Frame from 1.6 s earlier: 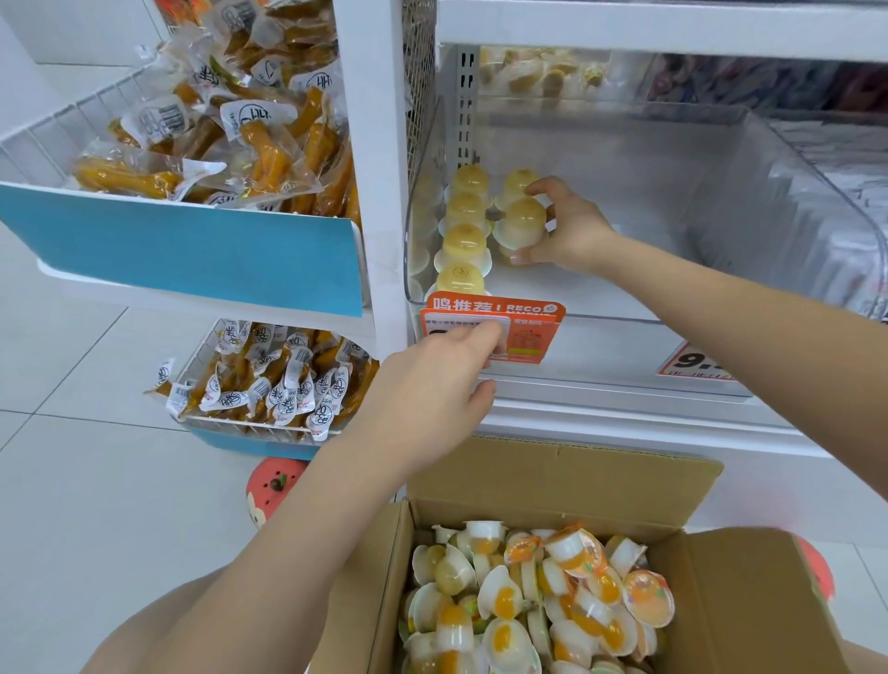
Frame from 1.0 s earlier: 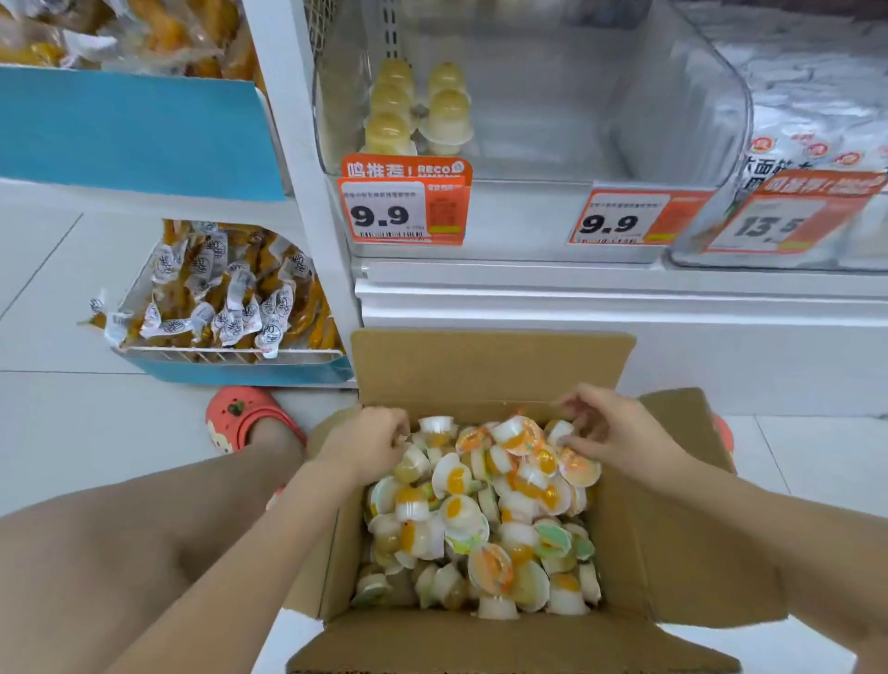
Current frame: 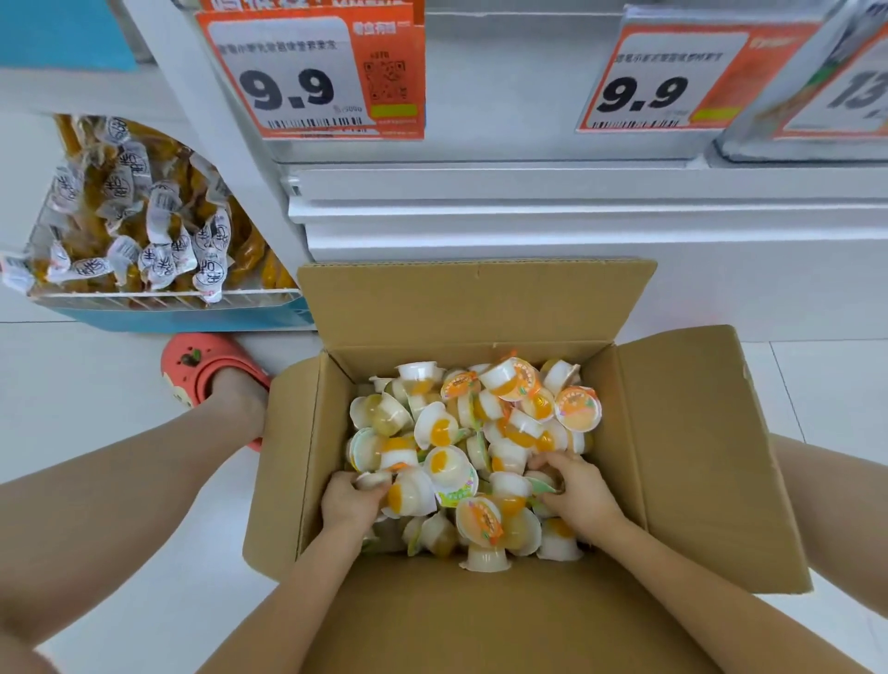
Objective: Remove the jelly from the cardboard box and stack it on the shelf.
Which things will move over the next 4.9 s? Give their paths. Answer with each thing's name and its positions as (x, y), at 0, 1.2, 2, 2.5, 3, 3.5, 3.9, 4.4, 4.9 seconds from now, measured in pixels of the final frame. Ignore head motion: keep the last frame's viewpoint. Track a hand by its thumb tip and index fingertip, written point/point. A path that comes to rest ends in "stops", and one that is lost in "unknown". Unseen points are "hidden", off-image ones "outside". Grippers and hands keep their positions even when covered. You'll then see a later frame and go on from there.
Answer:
yellow jelly cup with green lid: (372, 482) (460, 218) (492, 272) outside hidden hidden hidden hidden hidden
yellow jelly cup with green lid: (544, 481) (445, 300) (560, 273) outside outside outside outside stops
left hand: (390, 476)/(367, 479) (433, 275)/(459, 213) (572, 322)/(582, 261) (413, 86)/(423, 89) (325, 102)/(316, 75) (319, 98)/(311, 68) (333, 172)/(332, 145) (361, 463)/(369, 447) (382, 463)/(368, 423)
right hand: (543, 495)/(527, 470) (504, 300)/(476, 294) (498, 364)/(467, 192) outside (394, 30)/outside (393, 38)/outside outside (582, 464)/(575, 444) (505, 481)/(498, 455)

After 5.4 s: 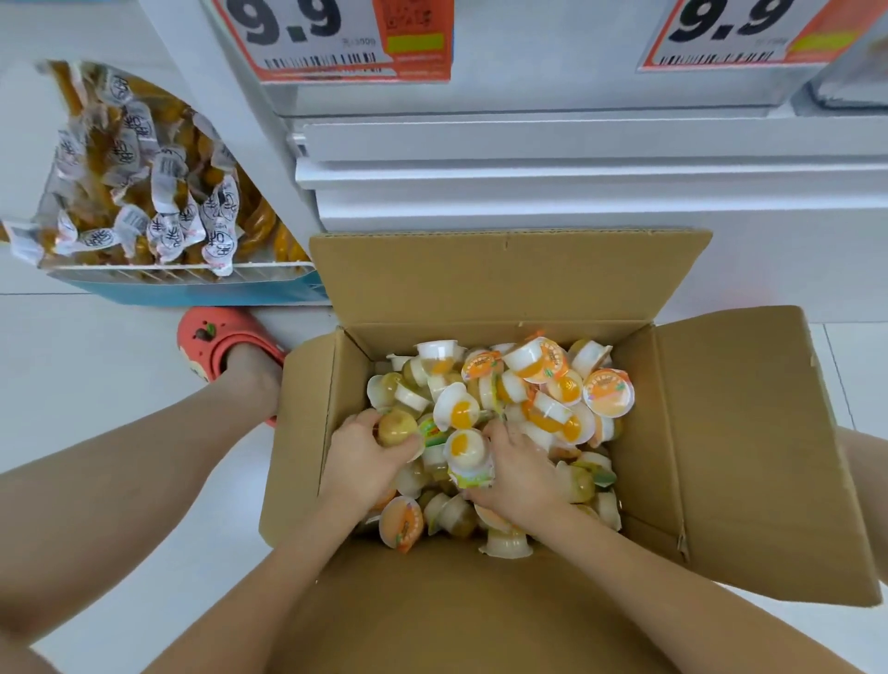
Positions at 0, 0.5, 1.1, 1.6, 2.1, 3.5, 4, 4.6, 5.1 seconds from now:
yellow jelly cup with green lid: (397, 429) (413, 424) (489, 336) (491, 295) (589, 18) hidden hidden hidden hidden
yellow jelly cup with green lid: (475, 475) (492, 456) (573, 341) (597, 296) outside outside outside stops
white jelly cup with orange tip: hidden hidden (386, 465) (386, 465) (386, 465) (386, 465) (386, 465) (398, 450) (405, 441)
left hand: (416, 431)/(401, 427) (405, 407)/(419, 412) (517, 335)/(500, 296) (573, 311)/(569, 271) (549, 128)/(526, 187) (376, 112)/(373, 75) (396, 307)/(398, 295) (405, 460)/(385, 427) (415, 452)/(399, 425)
right hand: (460, 484)/(483, 434) (471, 482)/(492, 429) (516, 392)/(522, 257) (527, 384)/(524, 213) (595, 154)/outside (445, 24)/outside (629, 253)/(594, 167) (527, 437)/(520, 402) (444, 431)/(451, 392)

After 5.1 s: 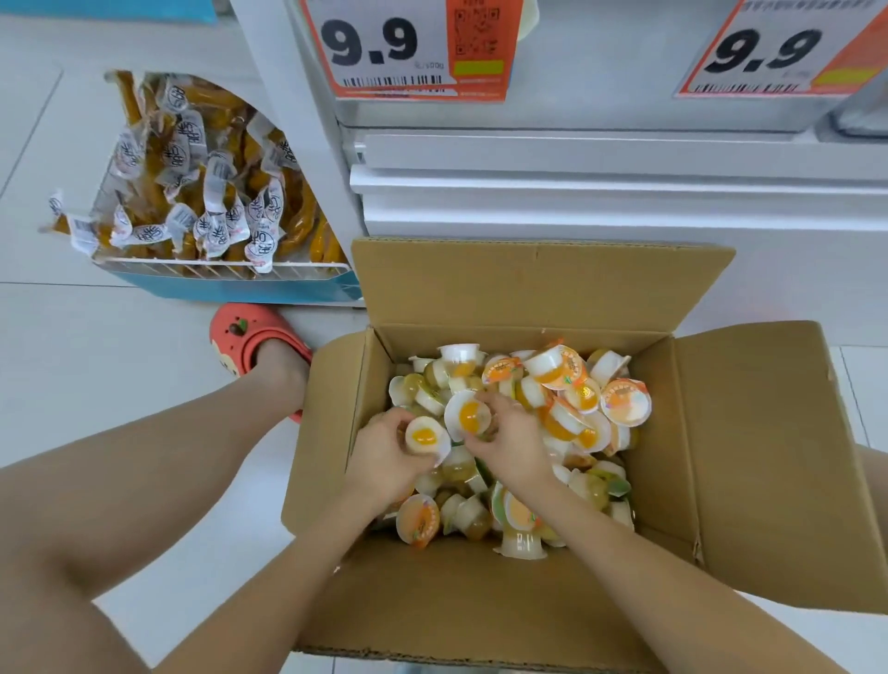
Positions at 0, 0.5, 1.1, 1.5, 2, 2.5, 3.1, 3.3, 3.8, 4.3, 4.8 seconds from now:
white jelly cup with orange tip: (426, 439) (466, 480) (475, 524) stops
white jelly cup with orange tip: (469, 416) (538, 466) (489, 468) stops
yellow jelly cup with green lid: hidden hidden (426, 398) (428, 403) (480, 318) (570, 198) outside outside outside outside outside
yellow jelly cup with green lid: hidden hidden (467, 391) (468, 395) (546, 297) (680, 181) outside outside outside outside outside
left hand: (437, 450)/(423, 422) (469, 488)/(472, 461) (442, 413)/(429, 395) (435, 421)/(419, 388) (487, 356)/(498, 286) (683, 201)/(621, 179) (566, 31)/(550, 76) (491, 109)/(480, 71) (469, 92)/(479, 62) (472, 99)/(480, 60) (474, 231)/(477, 203)
right hand: (465, 431)/(473, 394) (538, 454)/(535, 454) (467, 402)/(480, 367) (466, 408)/(475, 375) (555, 351)/(535, 258) (633, 275)/(611, 132) outside outside outside outside outside

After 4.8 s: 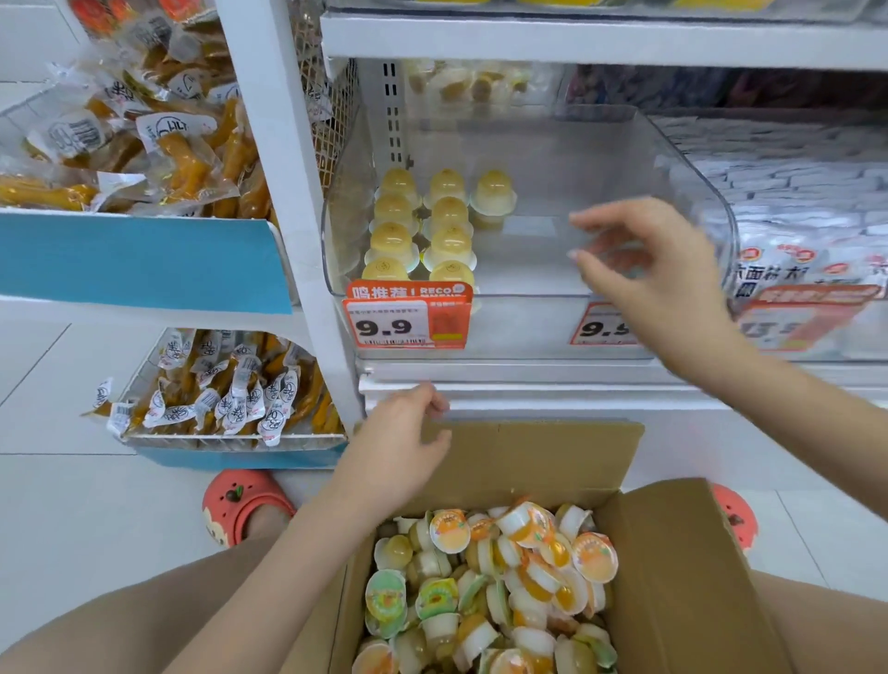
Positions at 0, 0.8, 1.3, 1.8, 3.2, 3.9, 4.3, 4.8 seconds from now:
yellow jelly cup with green lid: (386, 593) (403, 583) (415, 577) (433, 529) (541, 459) (511, 230) (498, 248) (494, 243)
yellow jelly cup with green lid: hidden hidden (480, 558) (495, 559) (581, 443) (529, 198) (504, 219) (499, 214)
left hand: (449, 426)/(450, 405) (387, 594)/(391, 554) (423, 604)/(413, 549) (450, 562)/(439, 490) (569, 466)/(582, 435) (437, 376)/(431, 337) (440, 357)/(433, 332) (448, 357)/(438, 329)
right hand: (573, 259)/(572, 228) (489, 594)/(485, 537) (497, 586)/(488, 527) (486, 581)/(499, 535) (553, 505)/(528, 400) (506, 241)/(528, 194) (491, 254)/(502, 203) (491, 247)/(502, 197)

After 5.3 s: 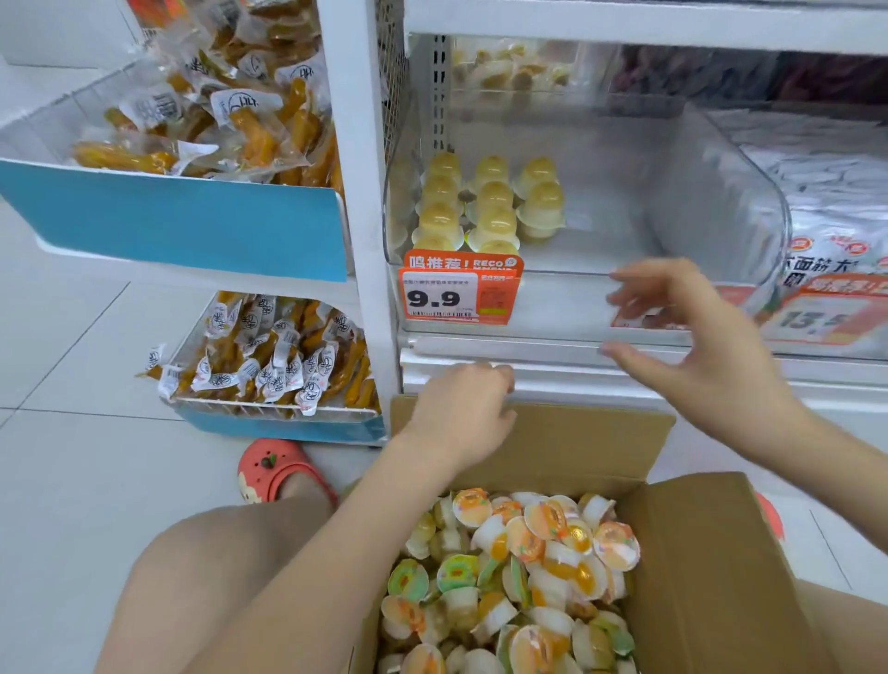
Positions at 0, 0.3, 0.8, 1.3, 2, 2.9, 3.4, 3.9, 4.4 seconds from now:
yellow jelly cup with green lid: (458, 573) (458, 573) (459, 570) (457, 561) (477, 523) (545, 417) (558, 417) (556, 236) (538, 260)
yellow jelly cup with green lid: hidden hidden hidden (519, 578) (516, 502) (598, 423) (611, 413) (572, 204) (545, 231)
left hand: (508, 408)/(503, 389) (449, 552)/(437, 532) (465, 591)/(457, 552) (464, 555)/(447, 547) (504, 531)/(511, 498) (606, 460)/(587, 398) (616, 429)/(601, 404) (524, 357)/(511, 317) (523, 368)/(523, 328)
right hand: (599, 361)/(608, 295) (569, 543)/(566, 500) (506, 596)/(512, 549) (525, 577)/(525, 592) (530, 536)/(547, 474) (589, 456)/(581, 390) (583, 453)/(578, 379) (548, 239)/(564, 194) (532, 262)/(537, 209)

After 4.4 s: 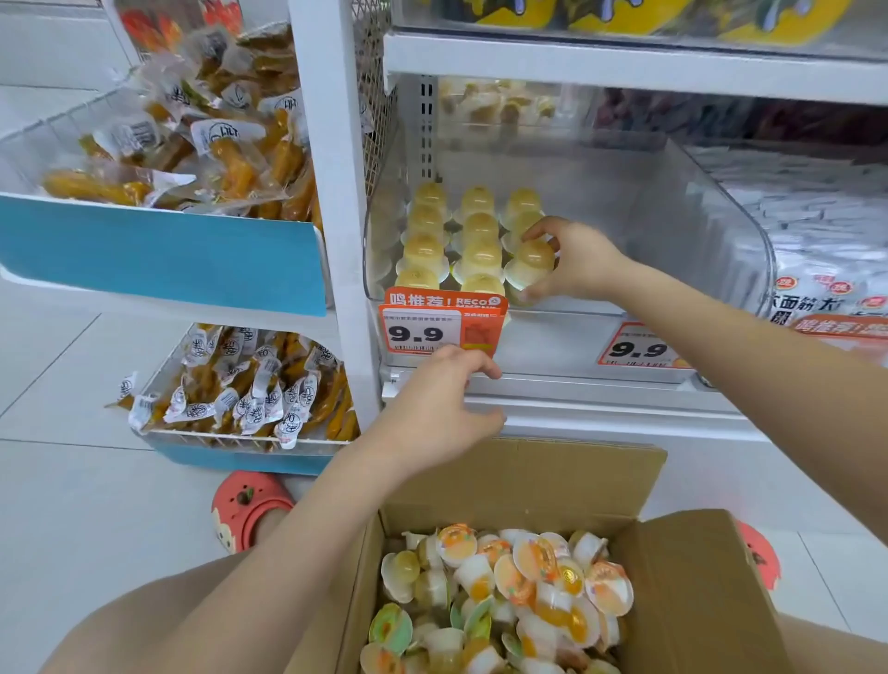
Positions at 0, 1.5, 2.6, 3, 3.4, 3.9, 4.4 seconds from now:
yellow jelly cup with green lid: (524, 292) hidden (535, 306) (535, 306) (535, 306) (535, 306) hidden
yellow jelly cup with green lid: hidden hidden (514, 529) (537, 462) (545, 482) (553, 460) (557, 269)
yellow jelly cup with green lid: hidden hidden (568, 528) (589, 468) (589, 461) (608, 449) (585, 236)
left hand: (508, 408)/(508, 365) (415, 626)/(420, 574) (525, 577)/(521, 497) (569, 481)/(563, 446) (574, 476)/(583, 457) (602, 473)/(599, 453) (505, 397)/(473, 348)
right hand: (518, 295)/(523, 241) (514, 627)/(469, 586) (543, 513)/(558, 472) (564, 474)/(547, 426) (560, 467)/(541, 411) (562, 510)/(556, 415) (573, 282)/(554, 222)

